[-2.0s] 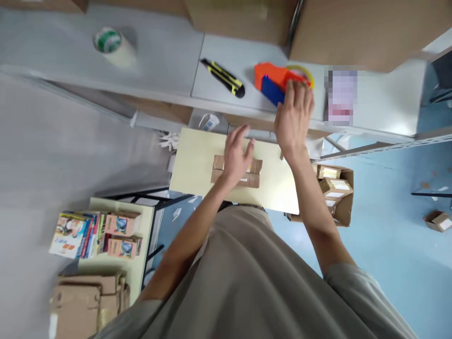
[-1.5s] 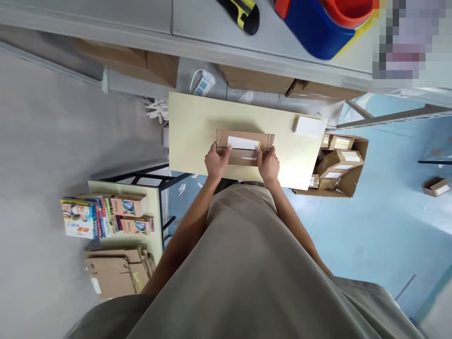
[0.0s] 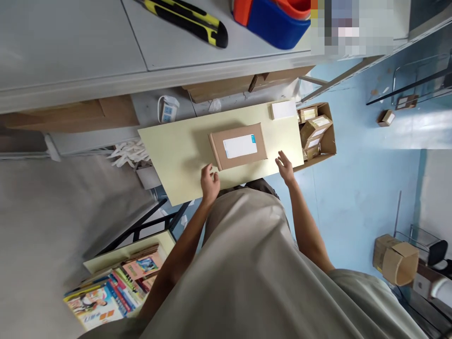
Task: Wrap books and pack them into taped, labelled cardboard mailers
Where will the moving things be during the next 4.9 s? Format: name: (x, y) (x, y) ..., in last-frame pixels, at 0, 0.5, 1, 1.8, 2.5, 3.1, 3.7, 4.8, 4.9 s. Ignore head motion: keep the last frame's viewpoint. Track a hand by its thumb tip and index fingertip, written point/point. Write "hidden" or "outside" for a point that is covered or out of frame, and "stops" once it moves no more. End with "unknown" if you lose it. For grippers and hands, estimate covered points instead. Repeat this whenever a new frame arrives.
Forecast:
white label with yellow corner mark: (284, 110) (284, 110) (284, 110) (284, 107) (310, 99) (308, 110) (305, 128) (193, 200) (186, 204)
left hand: (215, 172)/(214, 163) (256, 140)/(249, 131) (273, 116)/(266, 114) (270, 115)/(269, 115) (294, 120)/(292, 106) (294, 119)/(290, 105) (288, 152)/(285, 150) (200, 206)/(198, 207) (196, 210)/(195, 211)
right hand: (275, 155)/(278, 150) (292, 118)/(291, 118) (289, 113)/(284, 112) (289, 111)/(285, 111) (305, 94)/(303, 99) unknown

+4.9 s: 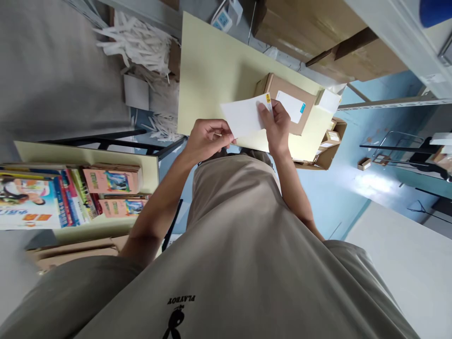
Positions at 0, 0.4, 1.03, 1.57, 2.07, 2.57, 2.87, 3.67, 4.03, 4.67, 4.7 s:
white label with yellow corner mark: (246, 117) (238, 110) (213, 111) (210, 106) (236, 123) (261, 114) (291, 116) (303, 124) (300, 126) (287, 112) (286, 111)
left hand: (237, 136)/(230, 138) (229, 135)/(221, 138) (220, 125)/(216, 129) (215, 121)/(214, 124) unknown
right hand: (262, 102)/(259, 108) (253, 97)/(252, 102) (227, 109)/(230, 105) (215, 116)/(220, 121) (248, 99)/(251, 118) (277, 112)/(273, 127) (295, 120)/(291, 129) (299, 137)/(297, 136) (310, 129)/(302, 133) (303, 111)/(297, 120) (302, 110)/(296, 119)

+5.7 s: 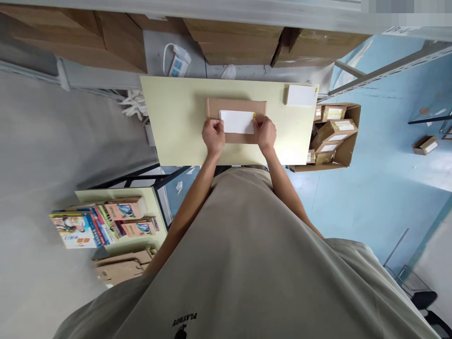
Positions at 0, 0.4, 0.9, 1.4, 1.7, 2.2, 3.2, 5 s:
taped cardboard mailer: (237, 121) (237, 121) (237, 121) (237, 121) (237, 121) (237, 122) (238, 137) (312, 143)
white label with yellow corner mark: (237, 121) (236, 121) (237, 121) (237, 120) (238, 121) (238, 122) (237, 134) hidden
left hand: (220, 121)/(220, 124) (221, 120)/(220, 124) (222, 121)/(221, 125) (223, 125)/(221, 123) (224, 128)/(219, 120) (221, 130)/(214, 121) (212, 136)/(211, 135) (328, 172)/(320, 175)
right hand: (255, 121)/(254, 124) (242, 118)/(242, 120) (227, 114)/(227, 116) unknown

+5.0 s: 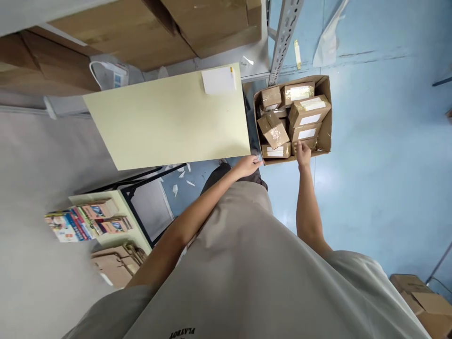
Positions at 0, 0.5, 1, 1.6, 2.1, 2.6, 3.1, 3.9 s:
taped cardboard mailer: (273, 130) (273, 130) (273, 130) (271, 125) (272, 122) (285, 136) (281, 136) (271, 124)
white label with yellow corner mark: hidden hidden hidden hidden hidden (277, 139) (280, 136) (272, 124)
left hand: (267, 162)/(258, 166) (210, 180)/(214, 175) (187, 196)/(192, 189) (251, 153)/(252, 151) (257, 142)/(256, 141) (271, 139)/(262, 134) (265, 140)/(262, 140) (259, 149)/(257, 143)
right hand: (298, 136)/(292, 143) (262, 142)/(264, 144) (243, 152)/(248, 149) (259, 138)/(284, 128) (265, 133)/(284, 122) (293, 145)/(308, 129) (295, 127)/(293, 128) (286, 130)/(292, 126)

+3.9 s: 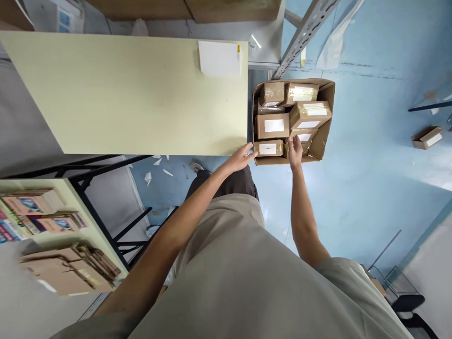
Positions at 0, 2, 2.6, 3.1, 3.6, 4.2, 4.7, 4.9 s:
white paperback with orange title: hidden outside (6, 249) (68, 285) (76, 279) (49, 283) outside outside
left hand: (260, 154)/(257, 145) outside (22, 261)/(30, 255) unknown
right hand: (289, 135)/(293, 131) outside outside (62, 276)/(63, 272) (78, 272)/(72, 268) (55, 275)/(60, 264) outside/(22, 276) outside/(21, 263)

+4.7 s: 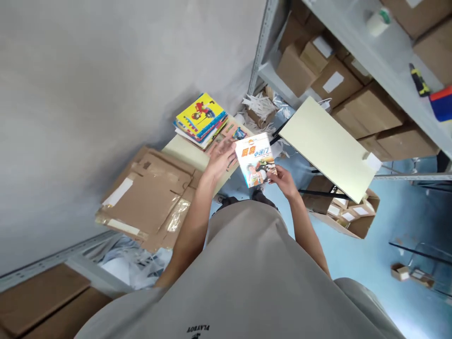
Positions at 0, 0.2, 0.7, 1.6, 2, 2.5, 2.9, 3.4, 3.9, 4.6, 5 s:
white paperback with orange title: (256, 160) (302, 149) (352, 151) (366, 138) (362, 121) (366, 121) (386, 130) (382, 131) (378, 131) (367, 124) (369, 122)
right hand: (267, 172)/(266, 169) (304, 166)/(301, 165) (356, 167)/(347, 168) (375, 150)/(361, 155) (373, 130)/(358, 139) (371, 135)/(363, 137) (393, 132)/(378, 143) (394, 135)/(375, 136) (398, 131)/(377, 135) (376, 120)/(362, 132) (384, 122)/(368, 132)

